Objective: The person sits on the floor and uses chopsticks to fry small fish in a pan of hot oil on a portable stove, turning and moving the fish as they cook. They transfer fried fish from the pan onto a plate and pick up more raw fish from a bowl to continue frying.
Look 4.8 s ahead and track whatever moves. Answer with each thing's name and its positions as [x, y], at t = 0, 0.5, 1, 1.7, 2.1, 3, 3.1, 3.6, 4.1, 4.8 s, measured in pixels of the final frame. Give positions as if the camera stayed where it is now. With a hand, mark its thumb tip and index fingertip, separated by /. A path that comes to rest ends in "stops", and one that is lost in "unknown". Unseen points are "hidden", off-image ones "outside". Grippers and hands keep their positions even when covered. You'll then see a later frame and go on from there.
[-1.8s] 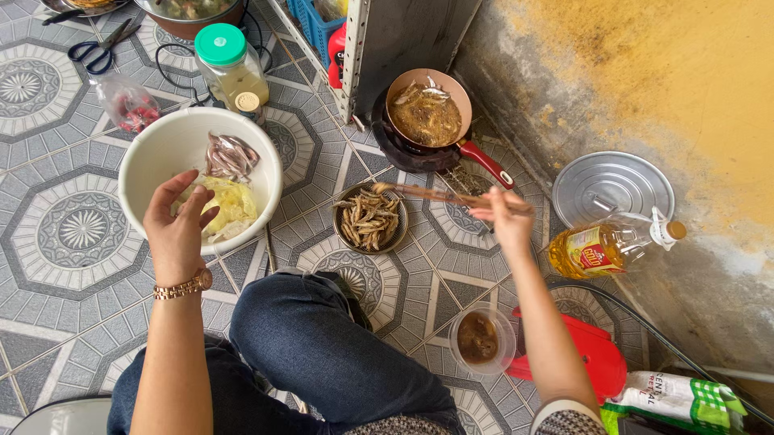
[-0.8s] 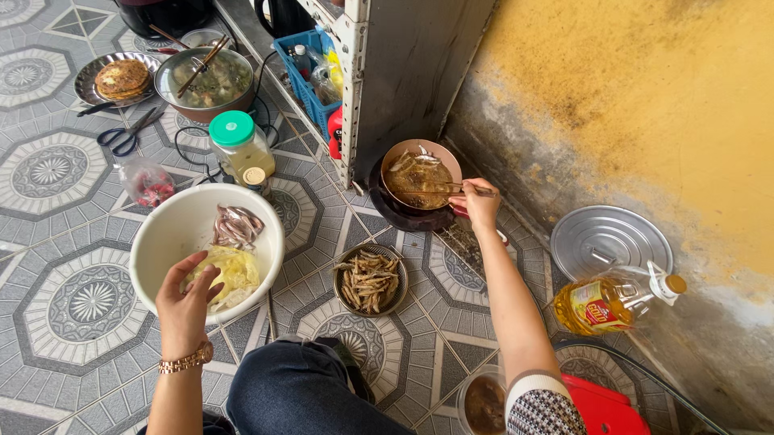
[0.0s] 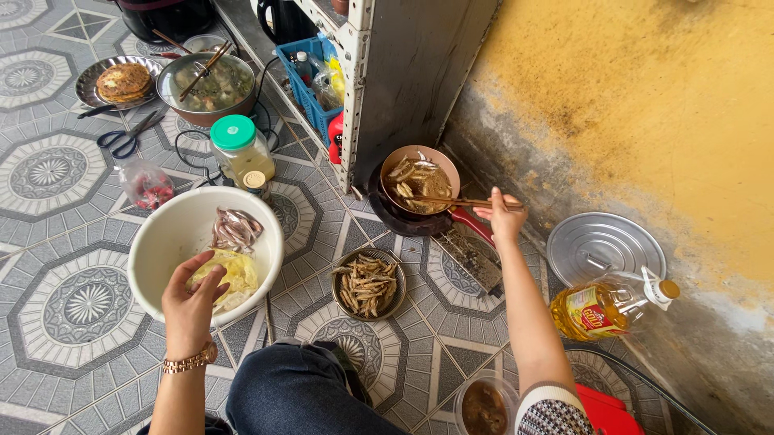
wooden cooking chopsticks: [466, 202] [469, 202] [479, 194] [463, 195] [465, 199] [494, 201] [497, 200] [467, 198] [462, 190] [505, 202]
right hand: [496, 188]/[489, 197] [494, 187]/[489, 197] [493, 184]/[491, 193] [475, 182]/[470, 192] [486, 178]/[484, 190] [529, 186]/[520, 197] [535, 187]/[526, 197] [491, 179]/[493, 186] [479, 171]/[477, 182] [546, 190]/[538, 200]

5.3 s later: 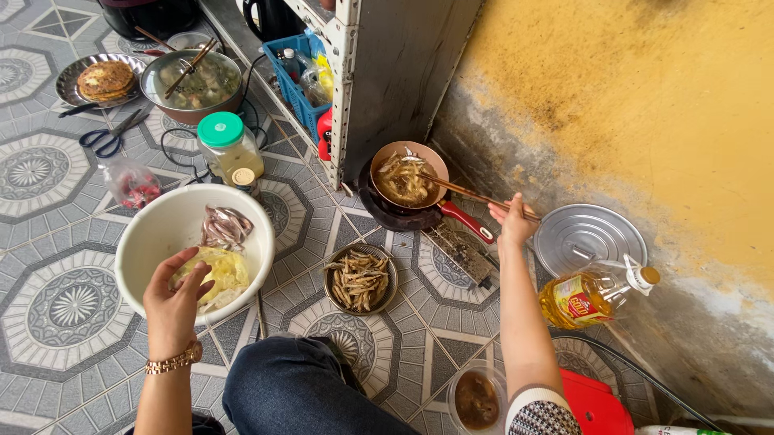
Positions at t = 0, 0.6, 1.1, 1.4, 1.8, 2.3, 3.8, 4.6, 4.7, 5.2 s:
wooden cooking chopsticks: [480, 197] [482, 229] [442, 267] [495, 214] [480, 196] [465, 178] [450, 193] [463, 199] [463, 198] [479, 205]
small fried fish: [418, 179] [401, 207] [380, 264] hidden hidden hidden hidden hidden hidden hidden
right hand: [520, 192]/[510, 199] [532, 226]/[521, 233] [460, 255]/[455, 263] [521, 213]/[512, 215] [499, 185]/[494, 187] [487, 167]/[484, 169] [468, 183]/[467, 186] [486, 189]/[483, 202] [485, 190]/[482, 203] [507, 200]/[502, 214]

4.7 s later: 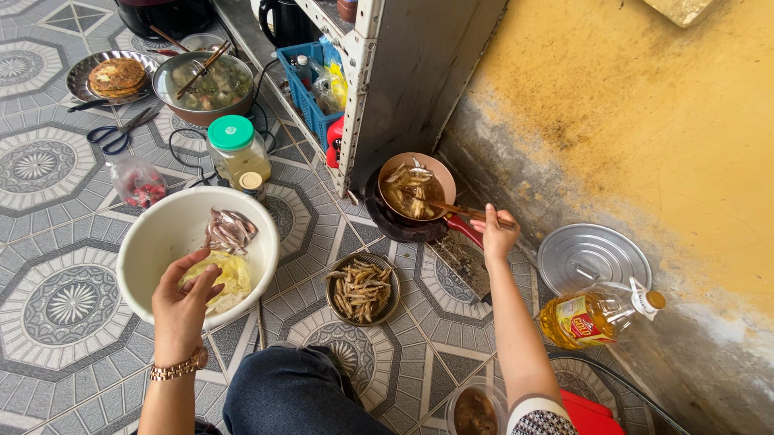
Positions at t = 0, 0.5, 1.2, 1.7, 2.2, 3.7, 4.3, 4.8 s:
wooden cooking chopsticks: [468, 211] [484, 219] [465, 214] [488, 225] [481, 225] [491, 225] [453, 210] [462, 210]
right hand: [490, 204]/[487, 217] [512, 216]/[506, 229] [496, 208]/[490, 217] [529, 226]/[516, 232] [520, 226]/[508, 232] [517, 229]/[512, 232] [470, 201]/[467, 208] [489, 204]/[480, 213]

